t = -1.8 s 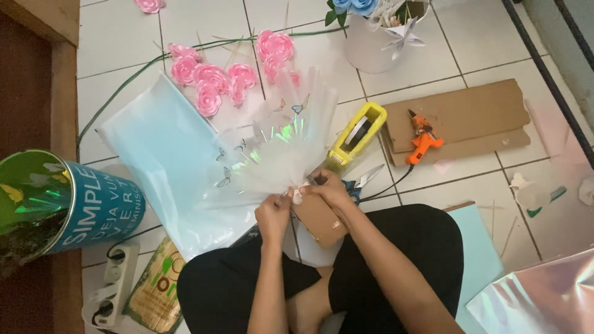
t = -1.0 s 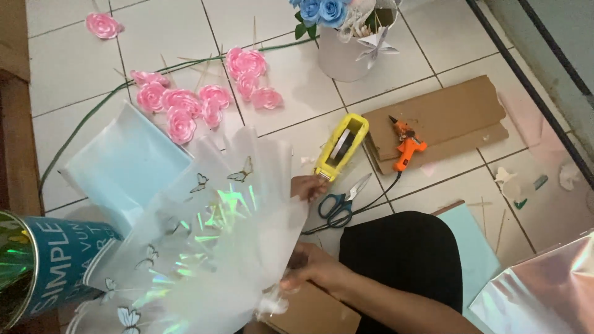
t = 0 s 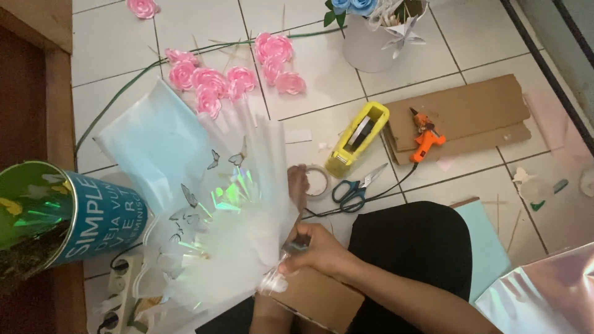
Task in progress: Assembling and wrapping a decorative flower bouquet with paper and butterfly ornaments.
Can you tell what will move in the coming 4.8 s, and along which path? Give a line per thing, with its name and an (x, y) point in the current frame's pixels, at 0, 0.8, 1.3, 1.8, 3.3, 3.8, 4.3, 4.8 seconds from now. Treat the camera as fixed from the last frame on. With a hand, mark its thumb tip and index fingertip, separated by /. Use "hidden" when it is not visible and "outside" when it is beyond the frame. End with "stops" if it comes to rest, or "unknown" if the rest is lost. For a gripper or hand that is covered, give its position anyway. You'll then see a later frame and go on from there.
paper-wrapped butterfly bouquet with cardboard base: (232, 223) (232, 220) (264, 184) (297, 138) (293, 133) (299, 130) (295, 131) (294, 133)
left hand: (302, 168)/(304, 179) (302, 197)/(304, 197) (295, 197)/(295, 196) (282, 203)/(281, 202) (286, 194)/(289, 195) (285, 205)/(287, 205) (290, 199)/(294, 204) (302, 192)/(316, 199)
right hand: (284, 271)/(290, 252) (300, 275)/(297, 257) (308, 245)/(312, 226) (321, 197)/(330, 176) (320, 189)/(331, 160) (322, 185)/(331, 164) (312, 192)/(333, 172) (306, 188)/(320, 167)

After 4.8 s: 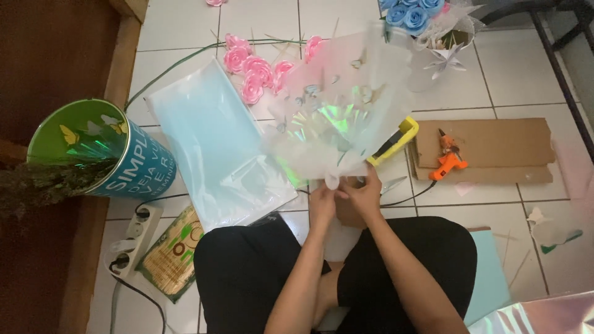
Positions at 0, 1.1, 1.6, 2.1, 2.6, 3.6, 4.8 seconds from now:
paper-wrapped butterfly bouquet with cardboard base: (339, 125) (289, 145) (294, 145) (293, 144) (295, 145) (326, 135) (323, 132)
left hand: (335, 181)/(347, 191) (311, 206)/(293, 189) (313, 204)/(297, 185) (288, 197)/(298, 180) (286, 190)/(297, 187) (301, 180)/(311, 191) (336, 168)/(308, 165)
right hand: (339, 179)/(356, 163) (332, 195)/(333, 180) (327, 196)/(330, 184) (326, 193)/(324, 188) (372, 156)/(374, 160) (334, 184)/(341, 188) (322, 200)/(344, 172)

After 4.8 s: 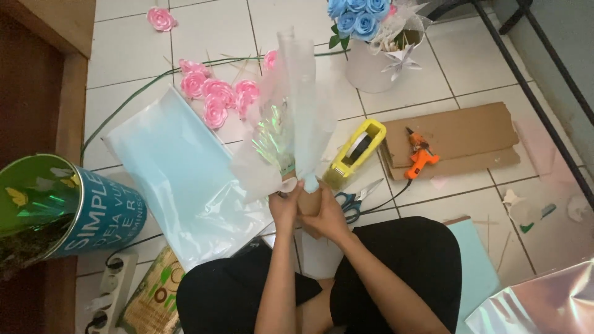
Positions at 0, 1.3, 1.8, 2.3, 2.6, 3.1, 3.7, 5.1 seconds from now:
paper-wrapped butterfly bouquet with cardboard base: (290, 144) (241, 165) (220, 172) (229, 173) (235, 166) (278, 157) (269, 172) (261, 175)
left hand: (308, 179)/(281, 179) (267, 220)/(274, 216) (259, 223)/(265, 213) (261, 222)/(267, 211) (267, 217)/(274, 212) (288, 221)/(260, 216) (286, 224)/(278, 219) (288, 224)/(270, 216)
right hand: (298, 215)/(317, 181) (330, 180)/(330, 185) (302, 202)/(303, 202) (292, 210)/(296, 207) (302, 208)/(302, 198) (289, 240)/(309, 196) (350, 178)/(359, 164) (352, 149)/(354, 154)

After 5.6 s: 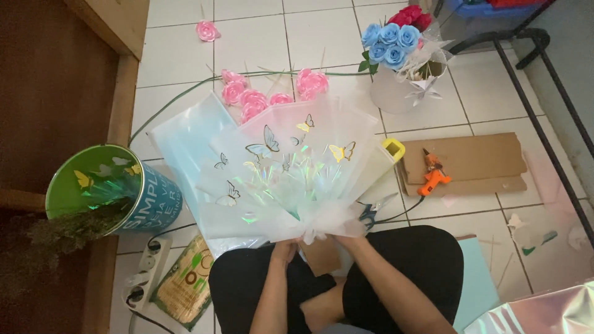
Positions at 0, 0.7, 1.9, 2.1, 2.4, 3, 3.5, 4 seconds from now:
paper-wrapped butterfly bouquet with cardboard base: (297, 181) (283, 182) (283, 183) (281, 182) (281, 177) (285, 176) (286, 176) (282, 175)
left hand: (307, 234)/(291, 215) (294, 216)/(286, 211) (318, 227)/(296, 214) (318, 225)/(294, 212) (305, 225)/(290, 213) (289, 230)/(289, 211) (301, 226)/(292, 213) (306, 229)/(295, 212)
right hand: (355, 193)/(348, 190) (323, 208)/(321, 208) (322, 209)/(324, 202) (324, 209)/(327, 202) (328, 212)/(325, 206) (378, 158)/(379, 158) (378, 163)/(380, 169) (381, 171)/(374, 172)

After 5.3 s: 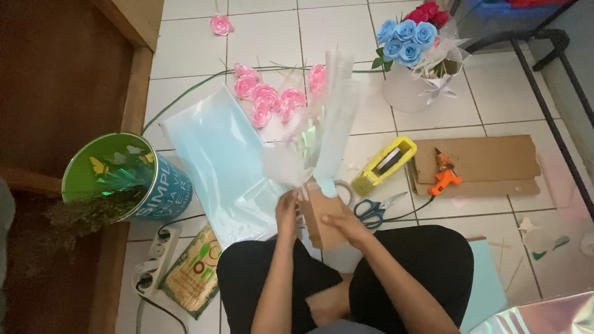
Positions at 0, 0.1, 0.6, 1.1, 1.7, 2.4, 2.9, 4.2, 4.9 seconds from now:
paper-wrapped butterfly bouquet with cardboard base: (314, 153) (319, 148) (309, 144) (307, 140) (315, 143) (293, 138) (309, 143) (281, 153) (294, 152)
left hand: (295, 191)/(293, 191) (292, 197)/(290, 196) (313, 183)/(310, 184) (309, 178)/(300, 173) (312, 179)/(312, 171) (298, 178)/(296, 185) (305, 194)/(293, 195) (284, 205)/(273, 206) (301, 181)/(293, 183)
right hand: (314, 217)/(333, 199) (310, 213)/(334, 191) (311, 217)/(334, 186) (309, 212)/(332, 178) (312, 210)/(333, 183) (307, 210)/(334, 183) (359, 189)/(358, 178) (334, 207)/(332, 205) (380, 172)/(381, 178)

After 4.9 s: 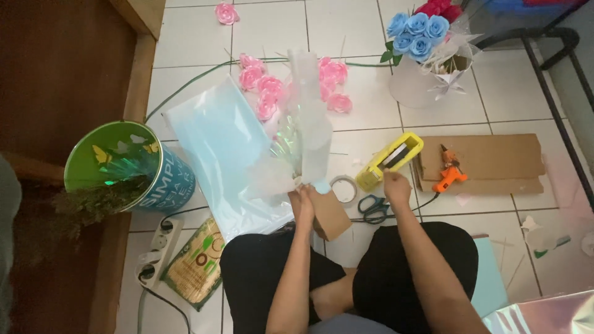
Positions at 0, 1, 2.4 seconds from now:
paper-wrapped butterfly bouquet with cardboard base: (299, 148) (320, 152) (317, 152)
left hand: (306, 178)/(297, 180) (335, 186)/(310, 192) (329, 185)/(328, 192)
right hand: (385, 170)/(385, 176) (333, 193)/(337, 196) (332, 191)/(331, 204)

